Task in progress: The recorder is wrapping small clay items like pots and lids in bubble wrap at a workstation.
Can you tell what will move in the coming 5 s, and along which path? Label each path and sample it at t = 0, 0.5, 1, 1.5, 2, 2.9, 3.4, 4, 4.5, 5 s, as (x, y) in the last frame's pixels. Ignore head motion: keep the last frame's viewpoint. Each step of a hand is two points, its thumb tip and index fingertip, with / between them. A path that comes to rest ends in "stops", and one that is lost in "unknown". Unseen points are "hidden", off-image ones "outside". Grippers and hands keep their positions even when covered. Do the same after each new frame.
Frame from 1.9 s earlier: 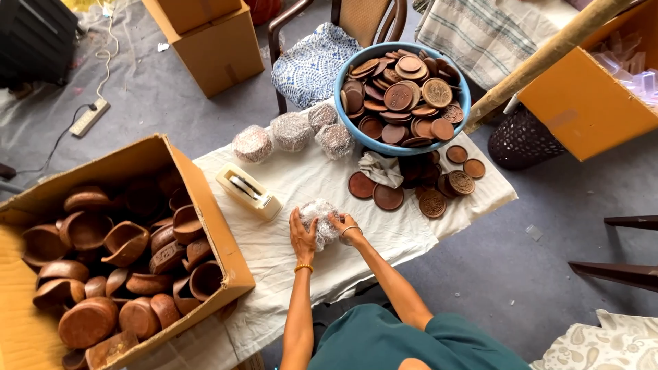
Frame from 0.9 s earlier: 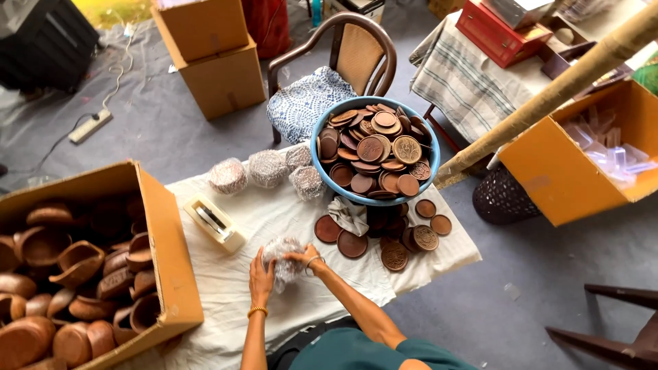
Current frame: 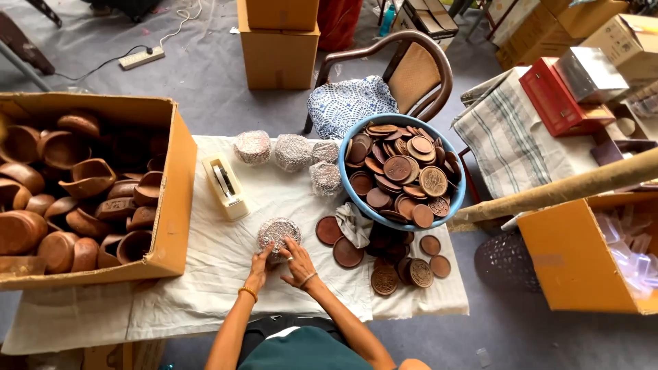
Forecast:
large bubble-wrapped bundle: (279, 237) (277, 237) (258, 215) (181, 128) (212, 105) (204, 127) (208, 133) (219, 150) (226, 150) (212, 148)
reddish bubble-wrapped bundle: (252, 147) (252, 147) (252, 147) (252, 147) (252, 147) (252, 147) (252, 146) (257, 140) (257, 132) (249, 131)
cream tape dispenser: (224, 186) (224, 186) (224, 186) (223, 173) (223, 178) (214, 177) (228, 181) stops
left hand: (271, 242)/(272, 244) (271, 241)/(270, 241) (249, 220)/(244, 217) (184, 137)/(166, 139) (219, 105)/(193, 112) (198, 123)/(192, 138) (214, 134)/(185, 140) (210, 142)/(214, 151) (224, 148)/(221, 159) (207, 156)/(204, 162)
right hand: (280, 277)/(280, 248) (304, 258)/(307, 258) (290, 256)/(296, 255) (213, 210)/(243, 188) (221, 211)/(241, 198) (231, 215)/(230, 204) (245, 161)/(241, 133) (259, 153)/(252, 142) (259, 160)/(255, 140) (267, 219)/(277, 206)

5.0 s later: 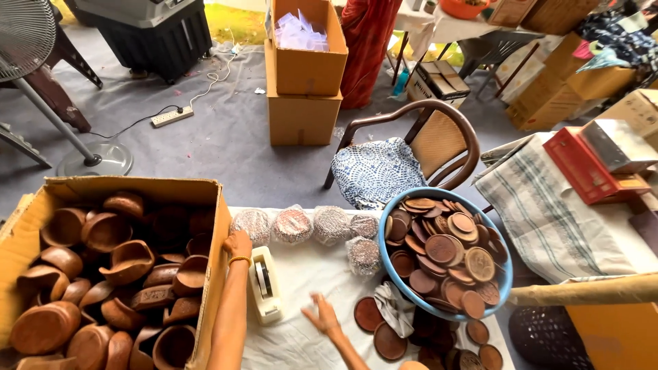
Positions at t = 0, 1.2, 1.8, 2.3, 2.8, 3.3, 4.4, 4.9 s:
brown cup-shaped coaster holder: (62, 260) (62, 260) (62, 260) (62, 260) (62, 260) (104, 227) (314, 313) (317, 324)
right hand: (301, 311)/(312, 295) (329, 345)/(329, 342) (331, 350)/(332, 342) (327, 353)/(331, 339) (331, 352)/(336, 338) (329, 355)/(334, 339) (322, 367)/(323, 354) (387, 305)/(408, 296)

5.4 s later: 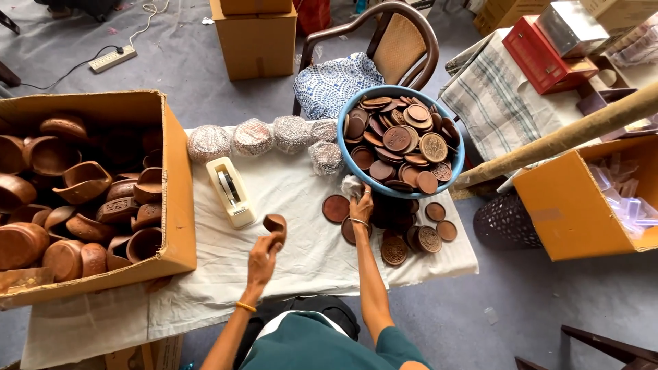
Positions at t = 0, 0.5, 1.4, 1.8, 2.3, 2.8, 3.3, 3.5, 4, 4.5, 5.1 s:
brown cup-shaped coaster holder: (275, 228) (285, 205) (290, 194) (292, 202) (287, 214) (286, 217) (285, 219) (285, 220) (298, 215) (303, 205) (270, 214)
grey-white wiping cloth: (353, 187) (286, 201) (300, 190) (311, 188) (295, 207) (274, 212) (268, 209) (293, 207) (312, 204) (324, 199) (305, 195)
left hand: (279, 241)/(279, 231) (289, 204)/(291, 195) (286, 203)/(289, 194) (285, 208)/(292, 200) (286, 210)/(289, 205) (281, 217)/(284, 209) (276, 210)/(277, 203) (287, 217)/(290, 212) (287, 220)/(293, 215) (287, 209)/(286, 197) (249, 204)/(276, 203)
right hand: (351, 192)/(362, 180) (288, 204)/(286, 191) (293, 193)/(294, 184) (304, 194)/(300, 188) (301, 198)/(301, 187) (281, 208)/(283, 197) (282, 208)/(285, 192) (295, 200)/(292, 195) (312, 201)/(294, 195) (316, 201)/(305, 198) (311, 198)/(318, 186)

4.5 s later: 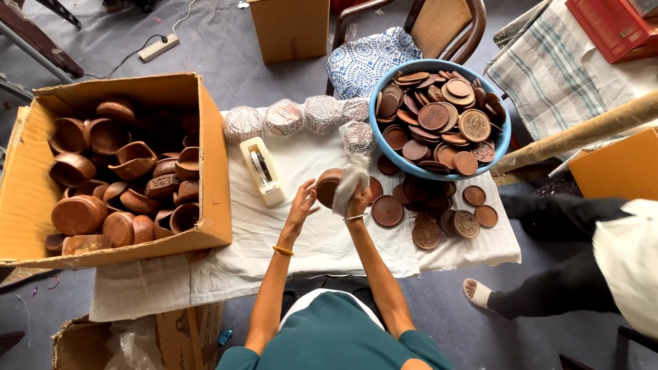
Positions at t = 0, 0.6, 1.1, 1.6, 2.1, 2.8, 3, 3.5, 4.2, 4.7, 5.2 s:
brown cup-shaped coaster holder: (331, 188) (299, 196) (300, 188) (308, 204) (306, 209) (314, 211) (310, 210) (310, 211) (310, 208) (310, 208) (312, 201)
grey-white wiping cloth: (353, 182) (334, 178) (317, 172) (345, 178) (309, 219) (313, 219) (311, 216) (311, 217) (315, 220) (313, 209) (315, 206)
left hand: (315, 191)/(314, 180) (278, 186)/(305, 186) (284, 182)/(307, 182) (288, 190)/(312, 193) (292, 199)/(313, 197) (302, 194)/(320, 194) (301, 196)/(316, 194) (300, 196)/(317, 196) (303, 195)/(317, 193) (301, 193)/(318, 195) (305, 186)/(321, 188)
right hand: (344, 185)/(333, 182) (340, 182)/(346, 170) (312, 180)/(325, 162) (354, 170)/(351, 167) (312, 218)/(309, 206) (318, 212)/(316, 200) (319, 211)/(320, 204) (317, 212)/(317, 203) (318, 207)/(319, 196) (316, 207)/(315, 197) (319, 203)/(320, 193)

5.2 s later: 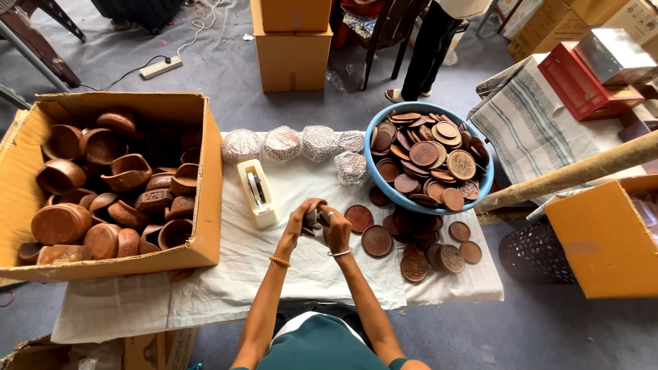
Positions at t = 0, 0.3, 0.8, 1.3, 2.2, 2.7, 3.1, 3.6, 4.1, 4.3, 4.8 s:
grey-white wiping cloth: (315, 219) (314, 235) (312, 234) (318, 237) (319, 244) (314, 237) (316, 235) (311, 229) (312, 233) stops
left hand: (306, 199)/(320, 203) (305, 202)/(317, 203) (303, 202)/(319, 204) (310, 209)/(311, 203) stops
right hand: (318, 216)/(320, 206) (312, 224)/(313, 215) (312, 223)/(314, 217) (314, 228)/(315, 219) (313, 233)/(314, 225) (318, 227)/(319, 222) (314, 231)/(315, 226) (312, 229)/(314, 220) (312, 227)/(315, 220) stops

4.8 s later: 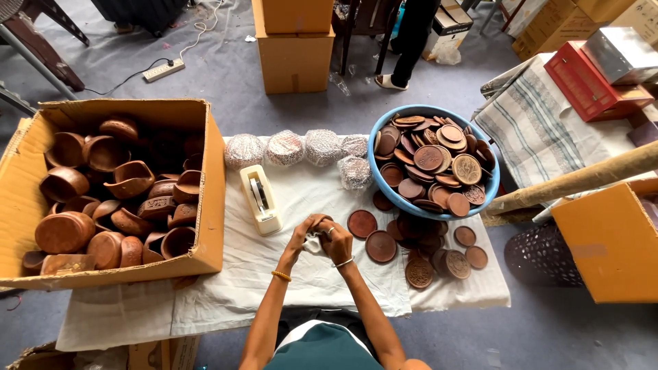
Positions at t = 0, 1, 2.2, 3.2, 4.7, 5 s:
brown cup-shaped coaster holder: (318, 228) (306, 227) (288, 226) (313, 243) (307, 218) (309, 220)
grey-white wiping cloth: (313, 244) (318, 245) (298, 227) (313, 254) (315, 221) (314, 220)
left hand: (310, 217)/(323, 219) (307, 213)/(313, 208) (280, 209)/(294, 210) (316, 233)/(313, 227) (299, 205)/(310, 201) (300, 203)/(315, 203)
right hand: (318, 230)/(319, 224) (315, 242)/(313, 235) (310, 220)/(303, 218) (319, 246)/(317, 241) (311, 228)/(310, 220) (322, 223)/(317, 215)

